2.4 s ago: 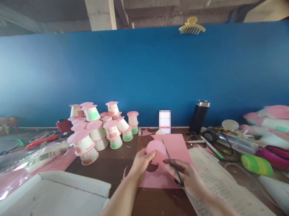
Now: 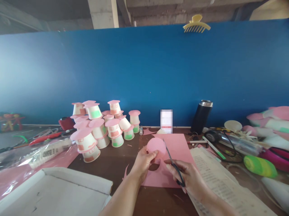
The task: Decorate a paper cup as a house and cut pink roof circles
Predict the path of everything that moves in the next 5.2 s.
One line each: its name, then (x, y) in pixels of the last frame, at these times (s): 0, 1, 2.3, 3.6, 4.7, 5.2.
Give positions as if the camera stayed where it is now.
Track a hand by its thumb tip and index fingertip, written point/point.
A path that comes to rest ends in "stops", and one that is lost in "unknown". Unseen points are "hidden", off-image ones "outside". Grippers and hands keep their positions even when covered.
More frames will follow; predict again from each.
left hand: (160, 149)/(157, 149) (158, 149)/(156, 148) (158, 149)/(155, 148) (155, 145)/(154, 147) stops

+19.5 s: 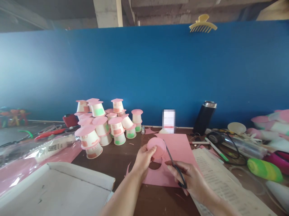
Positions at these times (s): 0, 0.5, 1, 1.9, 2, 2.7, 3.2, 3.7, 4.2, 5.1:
pink paper circle: (156, 148) (157, 148) (157, 148) (156, 148) (156, 148) (151, 142) (152, 141) (155, 145) (155, 146) (156, 148)
black-handled scissors: (174, 164) (174, 164) (174, 164) (174, 164) (174, 164) (179, 158) (173, 161) (172, 164) stops
right hand: (168, 165)/(164, 163) (167, 165)/(164, 163) (168, 165)/(164, 163) (168, 165)/(164, 164) (167, 165)/(164, 164) (171, 159)/(168, 154) (166, 167)/(164, 157) (165, 167)/(162, 161) stops

